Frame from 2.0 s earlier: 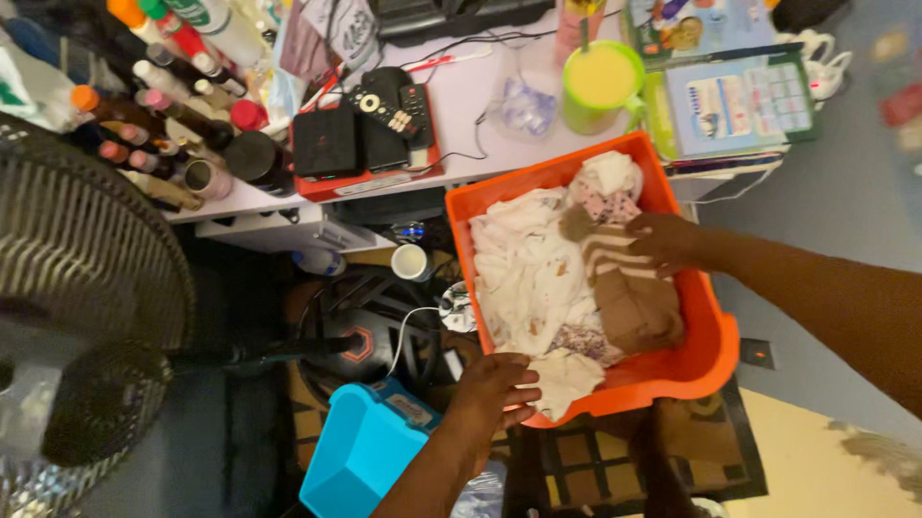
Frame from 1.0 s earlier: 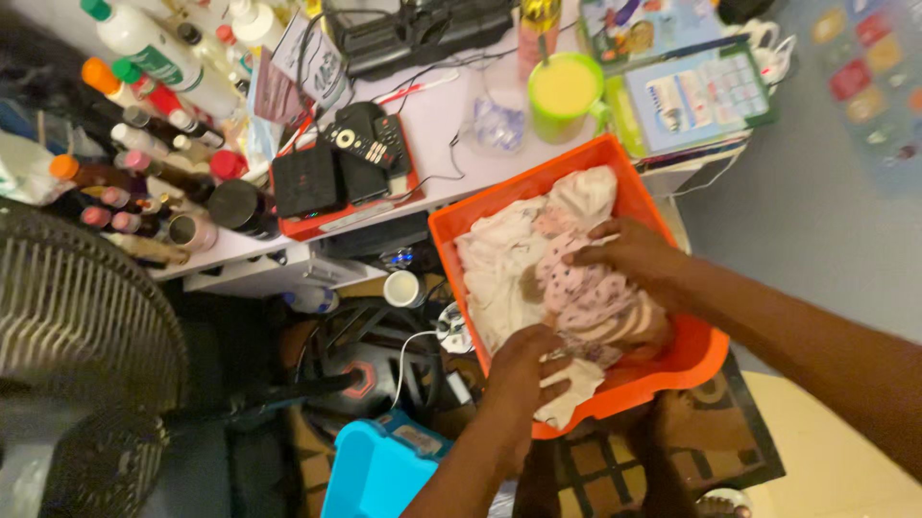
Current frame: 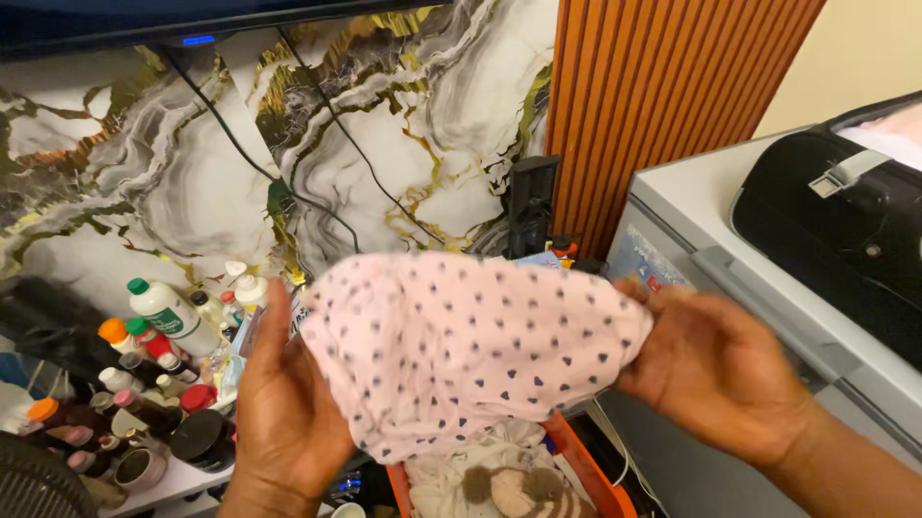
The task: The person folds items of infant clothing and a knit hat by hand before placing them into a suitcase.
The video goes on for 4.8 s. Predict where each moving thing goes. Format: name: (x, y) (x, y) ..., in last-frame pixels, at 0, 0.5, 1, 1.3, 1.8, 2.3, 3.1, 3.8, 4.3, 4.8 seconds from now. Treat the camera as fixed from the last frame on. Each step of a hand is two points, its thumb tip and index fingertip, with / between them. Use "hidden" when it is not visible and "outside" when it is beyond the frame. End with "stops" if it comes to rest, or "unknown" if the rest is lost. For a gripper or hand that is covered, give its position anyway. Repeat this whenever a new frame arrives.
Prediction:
pink heart-print baby shirt: (468, 345) (483, 392) (606, 328) (570, 222) (598, 154) (547, 313) (548, 223) (530, 80) (512, 162) (519, 227)
left hand: (279, 300)/(368, 288) (465, 302)/(529, 308) (460, 370)/(446, 372) (381, 203)/(387, 192) outside (428, 197)/(469, 190) (419, 291)/(425, 242) outside (384, 88)/(411, 107) (384, 177)/(439, 189)
right hand: (636, 311)/(599, 299) (550, 321)/(518, 275) (683, 182)/(657, 140) (735, 92)/(755, 103) outside (633, 259)/(597, 257) (670, 99)/(648, 105) outside (635, 36)/(633, 58) (598, 141)/(575, 155)

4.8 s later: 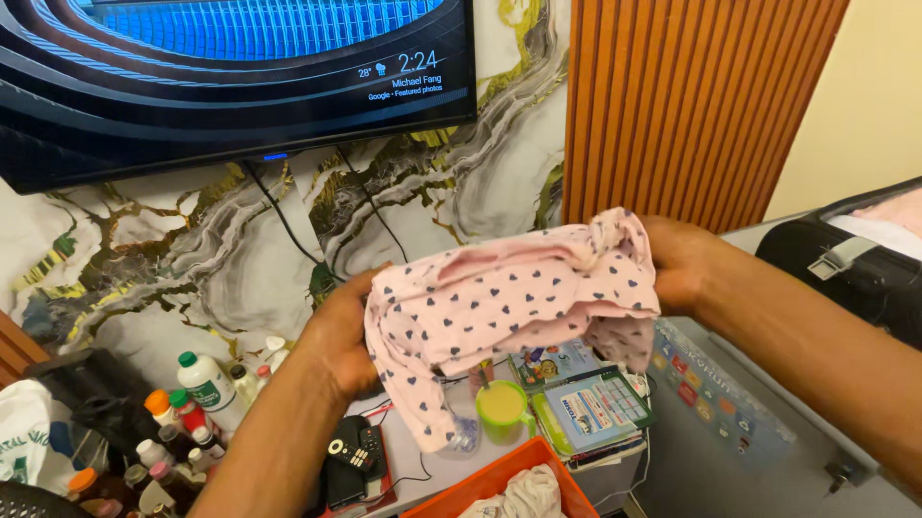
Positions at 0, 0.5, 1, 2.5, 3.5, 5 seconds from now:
pink heart-print baby shirt: (511, 299) (511, 314) (476, 260) (545, 319) (604, 296) outside
left hand: (392, 262)/(439, 270) (427, 270)/(455, 278) (414, 219)/(446, 207) (478, 290)/(499, 271) (548, 239)/(584, 245) outside
right hand: (573, 230)/(554, 242) (568, 252)/(558, 247) (514, 246)/(505, 211) (533, 242)/(544, 248) (611, 256)/(595, 257) outside

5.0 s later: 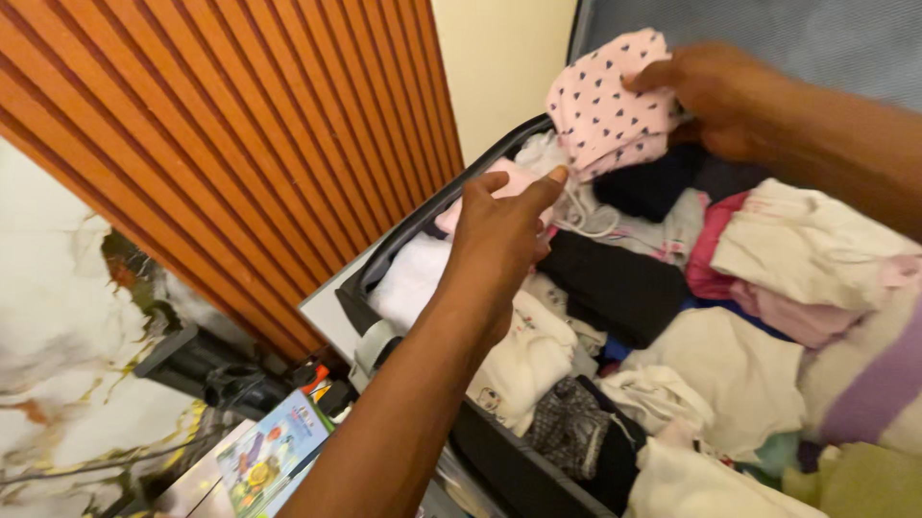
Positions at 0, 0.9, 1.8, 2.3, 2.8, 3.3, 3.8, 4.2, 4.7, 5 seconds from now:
pink heart-print baby shirt: (611, 104) (555, 141) hidden hidden hidden hidden hidden hidden hidden hidden
left hand: (561, 176)/(507, 178) (455, 209)/(488, 229) outside outside outside outside unknown
right hand: (636, 81)/(630, 84) (559, 170)/(559, 132) outside outside outside outside unknown

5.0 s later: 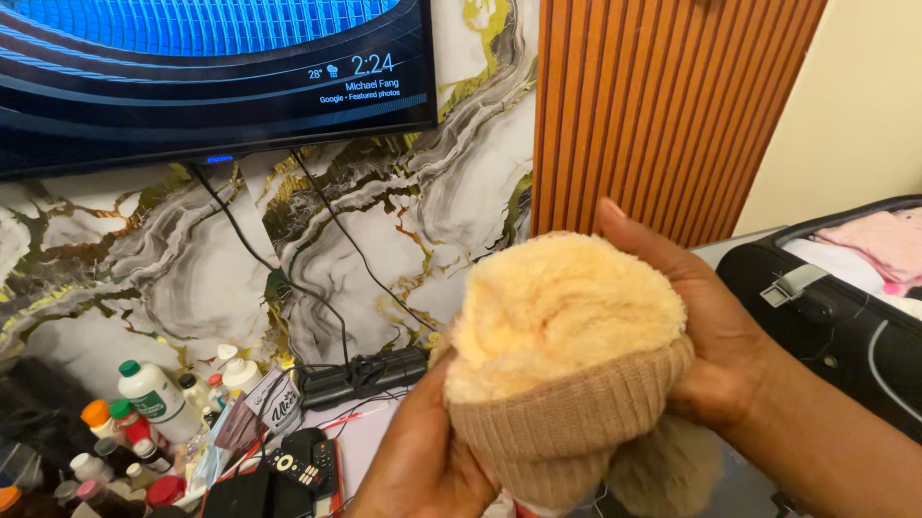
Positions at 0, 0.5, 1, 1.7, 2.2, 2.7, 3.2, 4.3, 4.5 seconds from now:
brown striped pom-pom knit hat: (565, 367) (464, 307) (458, 237) (492, 315) (485, 317) (392, 346) (455, 372) (626, 267) (576, 336)
left hand: (459, 338)/(499, 314) (330, 273)/(390, 229) (334, 252)/(411, 207) (434, 324)/(392, 309) (538, 361)/(534, 345) (514, 340)/(515, 324) (482, 336)/(491, 319) (382, 364)/(406, 377) (490, 265)/(487, 276)
right hand: (608, 218)/(546, 255) (597, 223)/(510, 258) (588, 168)/(488, 171) (557, 287)/(563, 218) (455, 423)/(432, 350) (541, 276)/(553, 233) (503, 249)/(493, 259) (580, 152)/(587, 182) (511, 223)/(520, 235)

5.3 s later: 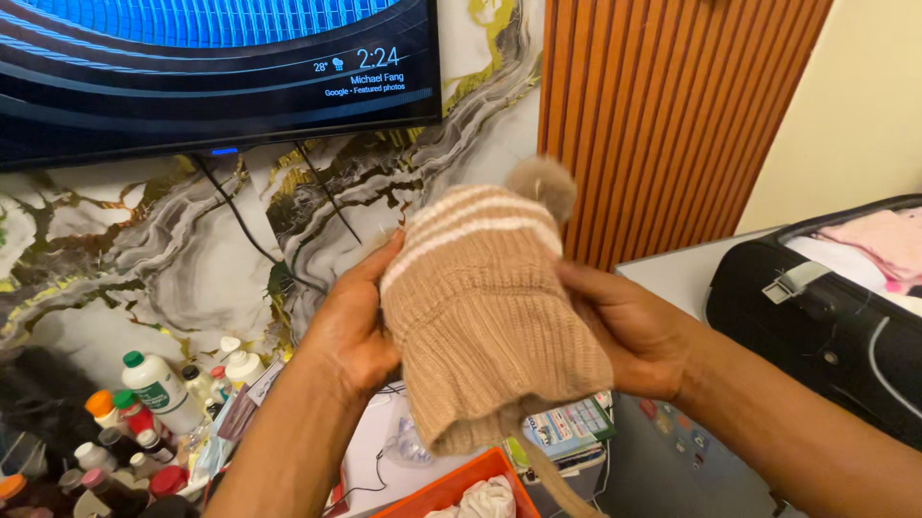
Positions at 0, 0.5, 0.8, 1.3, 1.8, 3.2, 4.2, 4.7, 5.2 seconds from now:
brown striped pom-pom knit hat: (487, 309) (497, 291) (505, 285) (523, 267) (521, 288) (674, 274) outside outside outside
left hand: (396, 223)/(438, 219) (449, 311)/(422, 238) (439, 323)/(421, 272) (425, 244)/(470, 245) (479, 322)/(466, 308) (653, 234)/(639, 245) outside outside outside
right hand: (552, 259)/(496, 277) (561, 258)/(571, 214) (555, 303)/(560, 252) (584, 221)/(549, 233) (566, 291)/(577, 246) (683, 300)/(642, 289) outside outside outside

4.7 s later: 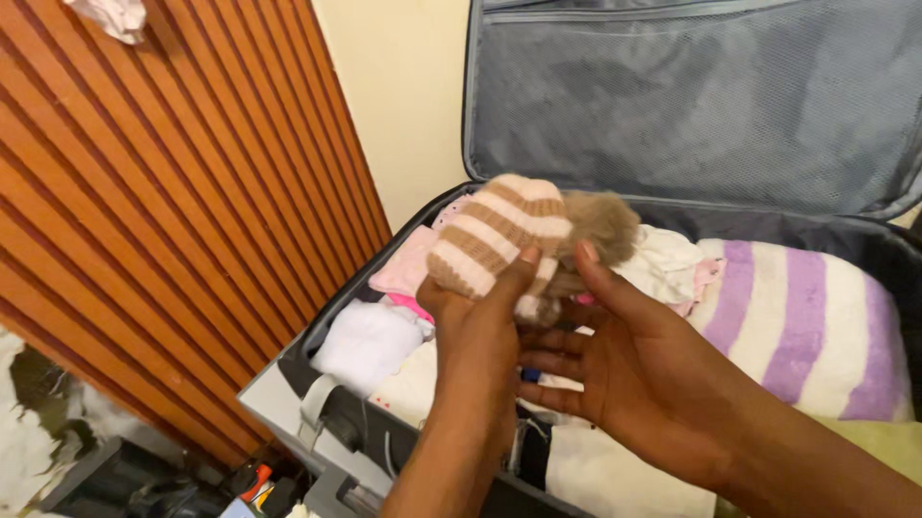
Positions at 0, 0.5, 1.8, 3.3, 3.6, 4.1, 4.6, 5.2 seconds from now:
brown striped pom-pom knit hat: (507, 245) (657, 234) (588, 224) (598, 242) (598, 242) hidden hidden hidden
left hand: (526, 252)/(479, 263) (615, 227)/(574, 214) (601, 254)/(589, 210) (378, 319)/(357, 291) outside/(222, 510) outside outside outside
right hand: (579, 239)/(507, 288) (678, 207)/(657, 229) (592, 243)/(603, 209) (501, 345)/(502, 291) outside/(342, 505) outside outside outside

